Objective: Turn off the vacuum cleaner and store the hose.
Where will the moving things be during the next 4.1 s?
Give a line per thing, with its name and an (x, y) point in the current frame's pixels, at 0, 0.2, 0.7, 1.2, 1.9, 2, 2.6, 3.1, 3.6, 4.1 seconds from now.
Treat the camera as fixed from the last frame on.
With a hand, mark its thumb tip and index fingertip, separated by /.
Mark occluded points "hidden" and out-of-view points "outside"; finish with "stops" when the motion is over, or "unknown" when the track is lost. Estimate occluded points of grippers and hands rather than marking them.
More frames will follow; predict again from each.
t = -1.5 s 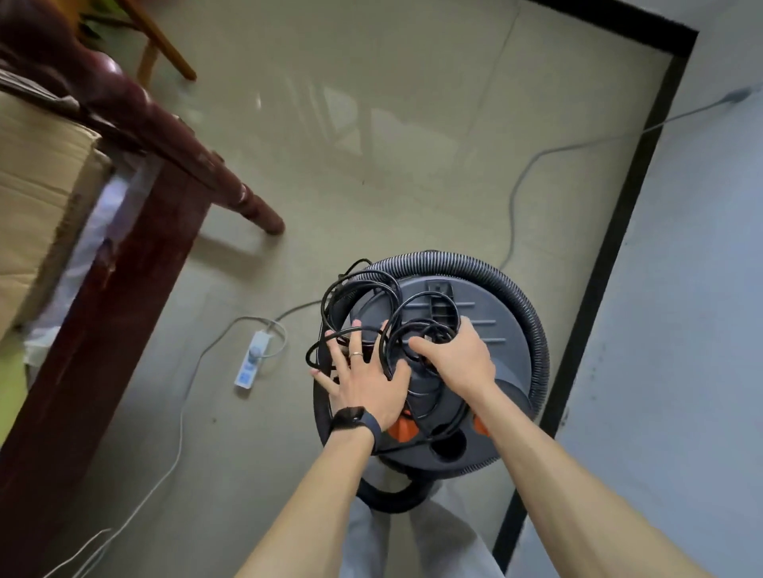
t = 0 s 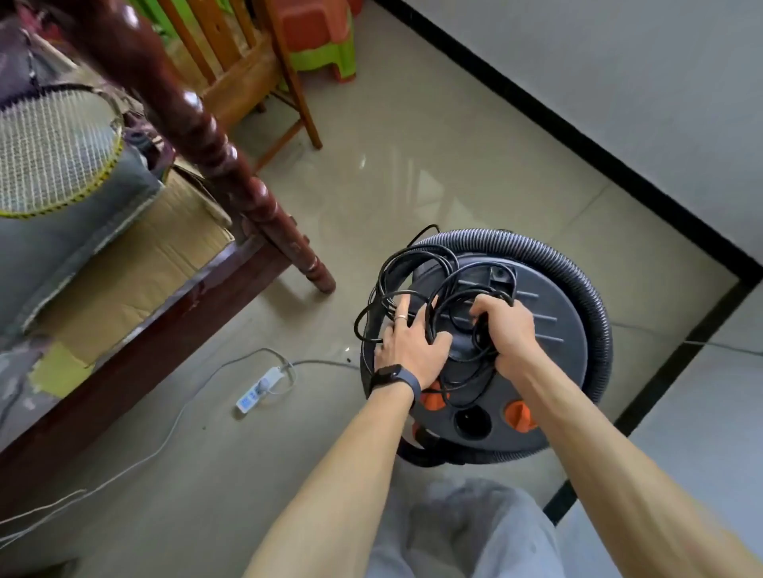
grey canister vacuum cleaner with hose: (486, 346) (484, 301) (491, 241) (466, 150) (387, 24) (375, 12) outside outside outside outside
coiled black power cord: (427, 292) (438, 258) (452, 195) (424, 108) outside outside outside outside outside outside
left hand: (445, 334)/(430, 300) (464, 310)/(434, 277) (469, 237)/(443, 234) (439, 150)/(426, 162) (360, 20)/(351, 40) (347, 5)/(341, 26) outside outside outside outside
right hand: (470, 310)/(474, 305) (477, 279)/(481, 279) (476, 206)/(489, 206) (442, 120)/(455, 122) outside outside outside outside outside outside

